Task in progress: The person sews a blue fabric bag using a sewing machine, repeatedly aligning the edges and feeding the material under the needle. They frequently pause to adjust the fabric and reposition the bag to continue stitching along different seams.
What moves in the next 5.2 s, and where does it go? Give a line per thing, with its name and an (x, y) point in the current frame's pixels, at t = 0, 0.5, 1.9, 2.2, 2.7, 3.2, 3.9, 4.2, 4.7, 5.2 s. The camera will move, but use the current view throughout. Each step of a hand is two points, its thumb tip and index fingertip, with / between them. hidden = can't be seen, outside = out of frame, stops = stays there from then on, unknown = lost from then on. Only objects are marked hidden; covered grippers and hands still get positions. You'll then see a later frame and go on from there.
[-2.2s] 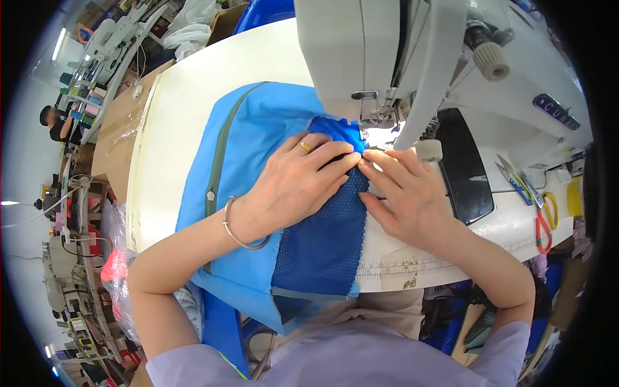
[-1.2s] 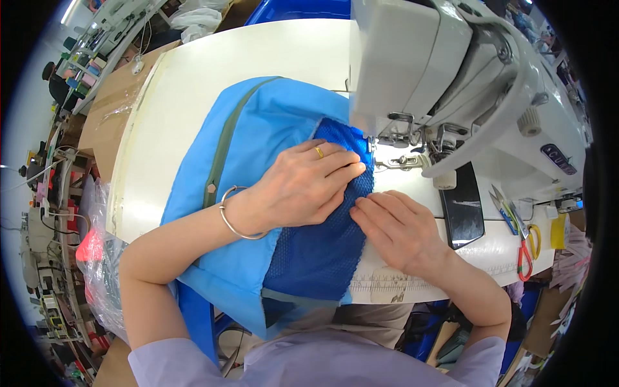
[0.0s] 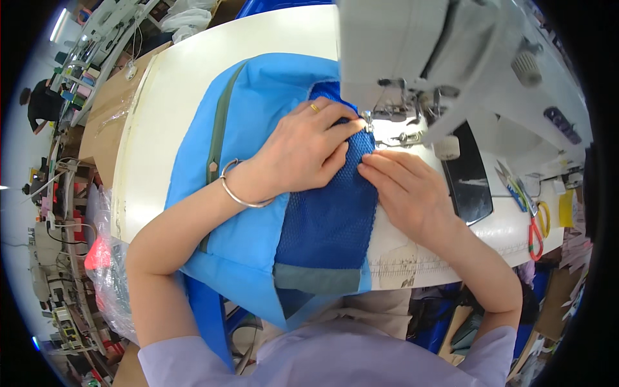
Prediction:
blue fabric bag with green zipper and mesh panels: (276, 184) (272, 206) (273, 244) (270, 222) (279, 199) (276, 190) (276, 179) (279, 184) stops
left hand: (343, 147)/(357, 127) (290, 218)/(317, 182) (319, 200)/(308, 190) (312, 198)/(300, 198) (323, 202)/(314, 200) (328, 214)/(355, 187) (340, 175)/(366, 151) (344, 149)/(356, 136) (330, 162)/(360, 151) (335, 180)/(362, 165)
right hand: (379, 187)/(367, 167) (374, 252)/(370, 238) (284, 336)/(294, 343) (301, 331)/(314, 326) (357, 230)/(356, 223) (366, 240)/(368, 230) (379, 209)/(374, 197) (380, 208)/(376, 195) (377, 214)/(374, 200) (378, 206)/(379, 193)

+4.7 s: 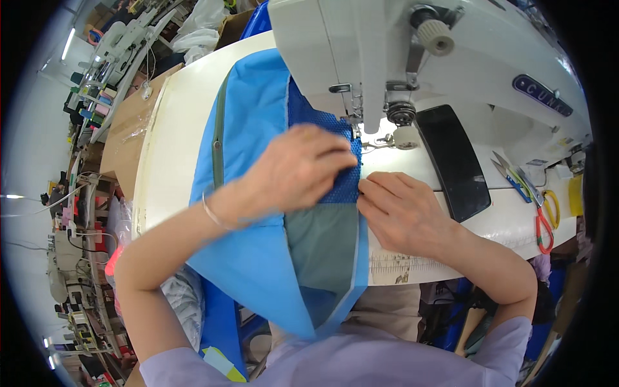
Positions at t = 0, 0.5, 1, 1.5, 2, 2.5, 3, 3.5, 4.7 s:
blue fabric bag with green zipper and mesh panels: (280, 191) (280, 193) (293, 193) (309, 176) (307, 171) (300, 180) (289, 198) (283, 217) (247, 209)
left hand: (327, 168)/(353, 156) (333, 185)/(356, 169) (355, 156)/(363, 148) (360, 141)/(369, 135) (355, 136)/(366, 133) (352, 141)/(363, 137) (344, 143)/(358, 138) (202, 242)/(211, 234) (129, 237)/(129, 226)
right hand: (373, 215)/(368, 201) (375, 207)/(374, 195) (409, 269)/(413, 267) (419, 311)/(425, 308) (419, 347)/(427, 342) (408, 361)/(418, 353) (400, 325)/(403, 315) (327, 291)/(334, 268) (287, 290)/(290, 261)

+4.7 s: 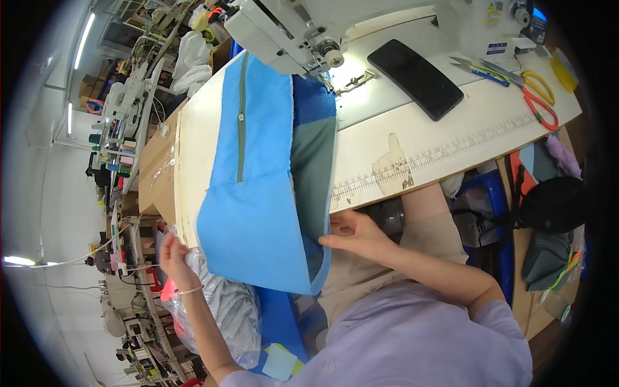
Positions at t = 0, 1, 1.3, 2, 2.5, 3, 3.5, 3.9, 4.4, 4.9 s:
blue fabric bag with green zipper and mesh panels: (271, 179) (286, 175) (288, 164) (284, 160) (284, 160) (286, 155) (283, 151) (280, 151) (276, 145) (276, 144)
left hand: (177, 239)/(176, 230) (319, 136)/(314, 139) (322, 141)/(317, 144) (321, 143)/(326, 133) (338, 150)/(344, 129) (335, 126)/(341, 108) (331, 124)/(340, 102) (327, 123)/(341, 99) stops
right hand: (321, 240)/(322, 220) (342, 257)/(358, 269) (374, 250)/(372, 232) (357, 209)/(350, 190) (373, 206)/(357, 189) (367, 178)/(350, 164) (364, 172)/(347, 160) (363, 166)/(344, 155) stops

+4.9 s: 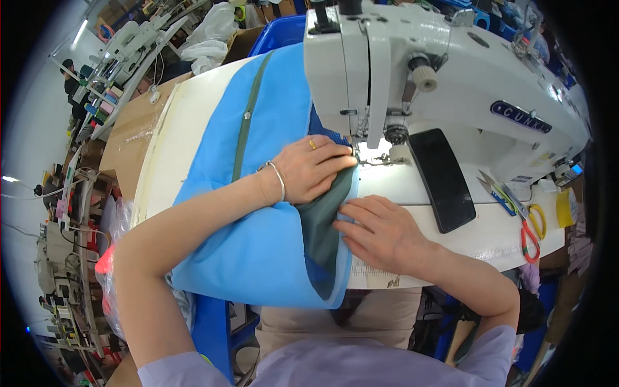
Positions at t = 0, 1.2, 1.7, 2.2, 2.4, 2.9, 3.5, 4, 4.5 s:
blue fabric bag with green zipper and mesh panels: (271, 184) (266, 225) (261, 243) (262, 219) (239, 226) (257, 220) (259, 217) (244, 215) (259, 229)
left hand: (329, 175)/(354, 160) (278, 374)/(301, 368) (176, 233)/(206, 228) (191, 255)/(196, 232) (145, 187)/(140, 165) (186, 152)/(182, 141) (285, 110)/(278, 106) (259, 145)/(274, 126) (331, 189)/(338, 196)
right hand: (349, 239)/(341, 224) (287, 290)/(290, 276) (305, 367)/(306, 364) (296, 294)/(297, 273) (281, 315)/(282, 319) (309, 324)/(307, 322) (290, 333)/(285, 326) (295, 333)/(300, 330) (296, 344)/(304, 343)

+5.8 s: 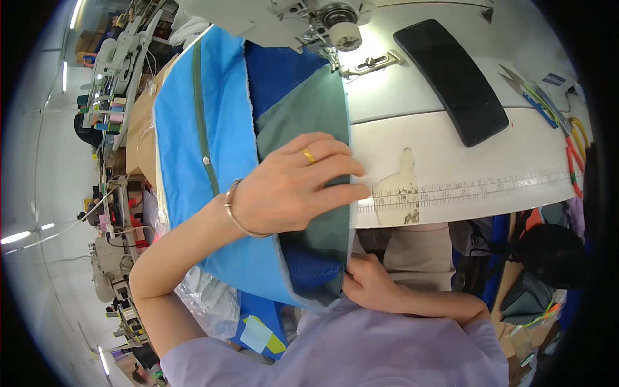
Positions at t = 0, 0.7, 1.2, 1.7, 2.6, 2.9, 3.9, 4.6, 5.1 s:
blue fabric bag with green zipper and mesh panels: (256, 169) (255, 169) (256, 163) (256, 159) (202, 183) (209, 185) (271, 170) (259, 163) (261, 173)
left hand: (328, 190)/(353, 189) (310, 179)/(334, 172) (313, 189)/(346, 167) (328, 185)/(355, 166) (241, 246)/(276, 242) (320, 332)/(337, 331) (212, 192)/(223, 153) (253, 97)/(245, 80) (307, 96)/(327, 86)
right hand: (334, 274)/(334, 268) (332, 284)/(338, 282) (333, 283)/(338, 282) (355, 283)/(346, 281) (401, 214)/(394, 228) (267, 159)/(315, 146) (323, 301)/(320, 294) (355, 247)/(357, 220) (324, 298)/(334, 295)

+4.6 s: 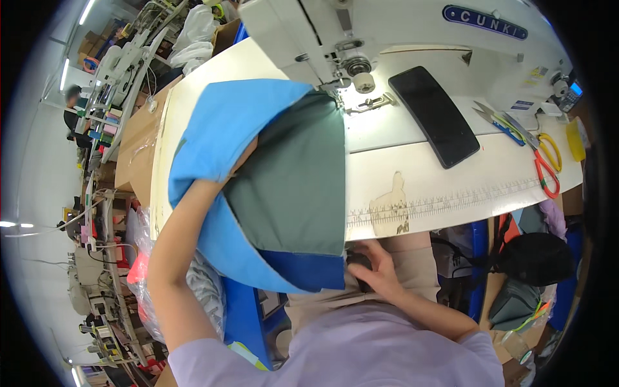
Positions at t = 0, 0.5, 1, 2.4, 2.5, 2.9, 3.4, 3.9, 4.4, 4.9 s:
blue fabric bag with green zipper and mesh panels: (263, 186) (271, 191) (272, 197) (272, 204) (269, 209) (270, 200) (271, 191) (274, 201) (276, 186) (282, 176)
left hand: (257, 126)/(251, 109) (314, 128)/(330, 120) (331, 134)/(334, 134) (319, 172)/(340, 148) (323, 172)/(344, 149) (326, 156)/(346, 138) (314, 155)/(337, 138) (316, 191)/(343, 174) (319, 144)/(340, 137) (342, 238)/(351, 182)
right hand: (346, 267)/(347, 243) (319, 315)/(328, 313) (320, 325)/(320, 318) (331, 321)/(322, 318) (329, 324)/(315, 317) (327, 315)/(318, 309) (326, 308)/(325, 303) (323, 326)/(319, 316) (322, 286)/(318, 277) (316, 287)/(320, 276)

